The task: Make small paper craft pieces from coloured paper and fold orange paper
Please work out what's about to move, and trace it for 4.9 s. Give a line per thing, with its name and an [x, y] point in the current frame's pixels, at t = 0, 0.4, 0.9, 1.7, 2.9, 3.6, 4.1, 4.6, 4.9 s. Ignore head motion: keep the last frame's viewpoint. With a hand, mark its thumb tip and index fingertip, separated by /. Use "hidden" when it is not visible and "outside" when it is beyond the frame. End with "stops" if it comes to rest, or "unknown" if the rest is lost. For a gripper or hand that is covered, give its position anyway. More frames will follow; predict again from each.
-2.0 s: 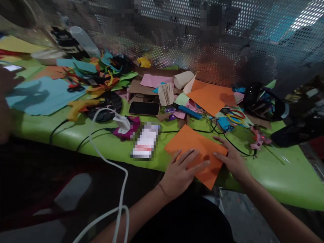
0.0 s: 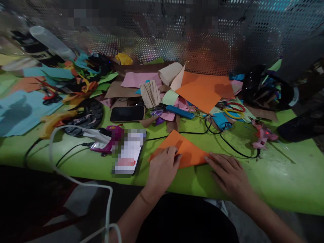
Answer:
left hand: [177, 155]/[175, 156] [177, 154]/[175, 155] [177, 153]/[174, 154] [177, 152]/[174, 153] [176, 152]/[172, 153] [177, 153]/[175, 154] [177, 153]/[175, 152] [178, 152]/[176, 150] [180, 154]/[183, 150]
right hand: [213, 170]/[204, 159] [214, 171]/[203, 159] [216, 171]/[203, 162] [217, 174]/[203, 163] [221, 185]/[205, 169] [222, 189]/[205, 171] [220, 182]/[205, 169] [216, 178]/[205, 166] [215, 177]/[205, 166]

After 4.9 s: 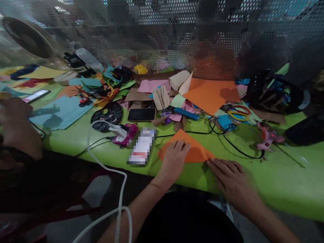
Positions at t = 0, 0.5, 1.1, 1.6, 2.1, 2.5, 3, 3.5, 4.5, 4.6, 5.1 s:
orange paper sheet for folding: [188, 148] [183, 146] [184, 147] [184, 149] [190, 152] [192, 156] [187, 163] [184, 169] [203, 157] [201, 155] [197, 158]
left hand: [185, 151]/[188, 147] [202, 180]/[202, 159] [201, 180]/[202, 159] [178, 183]/[182, 163] [180, 187]/[184, 169] [171, 184]/[176, 169] [184, 196]/[188, 186] [183, 196]/[194, 180] [191, 151]/[201, 144] [188, 161]/[198, 155] [183, 170]/[192, 161]
right hand: [216, 174]/[207, 163] [215, 175]/[207, 162] [208, 178]/[202, 161] [215, 177]/[208, 162] [212, 180]/[203, 164] [209, 189]/[204, 174] [207, 190]/[200, 177] [215, 191]/[201, 180] [222, 154]/[220, 148] [220, 159]/[217, 153] [224, 167]/[212, 159]

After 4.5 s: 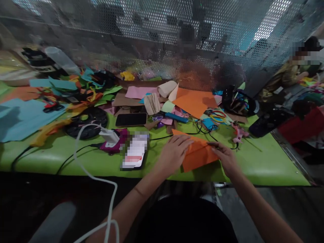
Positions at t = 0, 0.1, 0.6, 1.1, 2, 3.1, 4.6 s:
orange paper sheet for folding: [196, 152] [194, 151] [191, 155] [189, 156] [188, 159] [189, 153] [189, 157]
left hand: [186, 147]/[194, 141] [184, 157]/[192, 151] [180, 167]/[187, 158] [174, 162]/[182, 155] [176, 161]/[178, 148] [187, 136]/[180, 141] [189, 141]/[186, 146]
right hand: [211, 147]/[208, 143] [210, 151]/[206, 148] [213, 159]/[203, 153] [208, 176]/[201, 158] [192, 152]/[190, 142] [187, 124]/[193, 127] [194, 121]/[195, 125]

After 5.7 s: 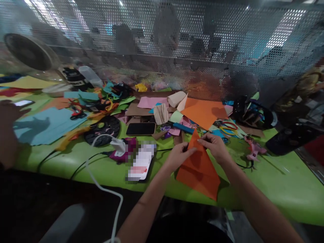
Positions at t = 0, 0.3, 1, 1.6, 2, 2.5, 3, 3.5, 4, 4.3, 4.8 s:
orange paper sheet for folding: [198, 169] [196, 173] [188, 156] [193, 158] [193, 163] [196, 167] [191, 160] [194, 159] [192, 159] [194, 157] [194, 156]
left hand: [196, 149]/[193, 152] [194, 140]/[190, 145] [184, 130]/[182, 134] [187, 148]/[178, 137] [185, 151]/[174, 140] [184, 179]/[190, 173] [185, 182]/[189, 168] [182, 165]/[185, 154] [182, 166]/[187, 157] [192, 174]/[198, 163] [204, 190]/[202, 166]
right hand: [197, 141]/[201, 144] [194, 144]/[197, 147] [206, 155]/[206, 154] [218, 165]/[205, 157] [224, 174]/[205, 164] [224, 176]/[208, 171] [216, 169]/[212, 168] [212, 163]/[219, 168] [210, 162]/[214, 166] [211, 162]/[212, 164] [216, 163]/[212, 156]

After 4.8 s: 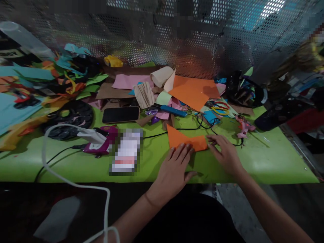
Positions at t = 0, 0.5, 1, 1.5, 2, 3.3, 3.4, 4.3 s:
orange paper sheet for folding: [185, 140] [184, 142] [182, 143] [193, 168] [195, 147] [194, 141] [195, 142] [197, 150]
left hand: [196, 172]/[194, 149] [185, 172]/[185, 152] [172, 168]/[172, 154] [191, 144]/[191, 129] [192, 132]/[189, 134] [178, 128]/[177, 130] [178, 129]/[176, 131] [175, 136]/[173, 135]
right hand: [208, 145]/[204, 138] [204, 164]/[195, 152] [195, 152]/[190, 137] [213, 150]/[207, 156] [220, 138]/[218, 120] [201, 137]/[204, 128] [202, 137]/[204, 129] [202, 142]/[201, 138]

